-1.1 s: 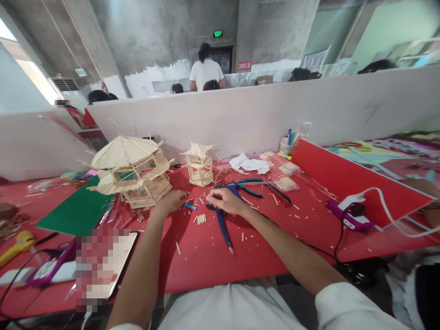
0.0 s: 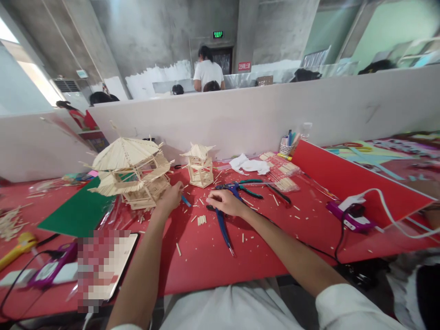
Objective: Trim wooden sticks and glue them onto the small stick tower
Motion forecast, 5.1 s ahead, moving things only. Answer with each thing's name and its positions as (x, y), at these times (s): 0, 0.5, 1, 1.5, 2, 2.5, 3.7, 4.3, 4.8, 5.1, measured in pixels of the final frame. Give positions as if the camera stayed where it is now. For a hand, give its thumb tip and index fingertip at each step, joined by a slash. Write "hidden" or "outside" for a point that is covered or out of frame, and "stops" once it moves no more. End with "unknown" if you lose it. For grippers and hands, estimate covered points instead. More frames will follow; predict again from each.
left hand: (181, 191)/(183, 191) (199, 198)/(198, 202) (180, 202)/(180, 203) (178, 192)/(179, 193) (175, 194)/(178, 193) (178, 191)/(173, 196) (177, 181)/(179, 183) (176, 200)/(176, 199) unknown

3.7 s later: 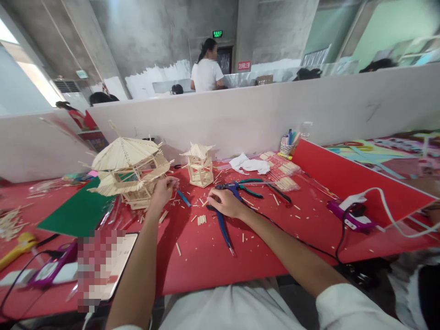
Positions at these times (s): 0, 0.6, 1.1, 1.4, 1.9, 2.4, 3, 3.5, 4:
left hand: (177, 181)/(178, 183) (176, 200)/(176, 198) unknown

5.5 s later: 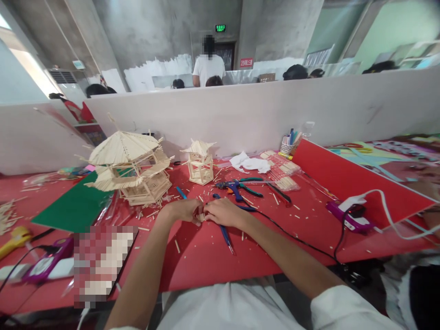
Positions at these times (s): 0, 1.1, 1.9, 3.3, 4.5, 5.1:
left hand: (198, 226)/(199, 216) (190, 218)/(192, 216) (197, 221)/(199, 215) (193, 217)/(198, 217) (188, 218)/(192, 218) (188, 219)/(193, 217)

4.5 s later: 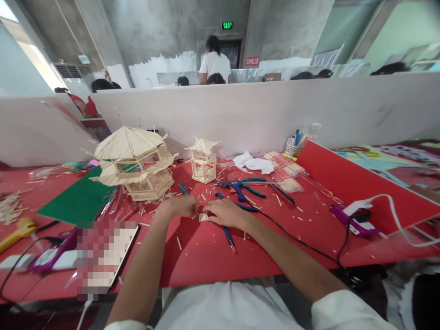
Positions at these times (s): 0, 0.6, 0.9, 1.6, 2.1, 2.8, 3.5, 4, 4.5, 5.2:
right hand: (209, 219)/(205, 215) (209, 218)/(205, 214) (209, 217)/(204, 215) (208, 217)/(204, 215) (207, 218)/(202, 215) (203, 221)/(202, 214) (201, 222)/(200, 216) (205, 220)/(203, 215) (207, 216)/(204, 214) (208, 217)/(205, 217)

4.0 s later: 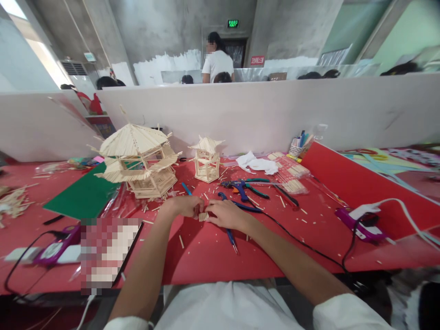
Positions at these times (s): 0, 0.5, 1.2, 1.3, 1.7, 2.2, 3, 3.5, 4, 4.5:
right hand: (207, 219)/(206, 214) (209, 215)/(207, 212) (210, 216)/(208, 216) (210, 216)/(207, 215) (209, 216)/(205, 214) (214, 202)/(207, 202) (212, 203)/(208, 201) (213, 193)/(214, 192) (216, 192)/(213, 194) (216, 192)/(213, 193)

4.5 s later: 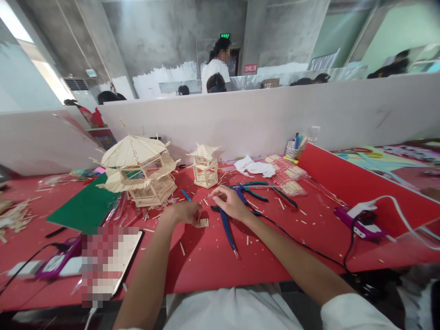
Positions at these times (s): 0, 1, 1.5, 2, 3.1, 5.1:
left hand: (196, 227)/(197, 219) (194, 213)/(193, 209) unknown

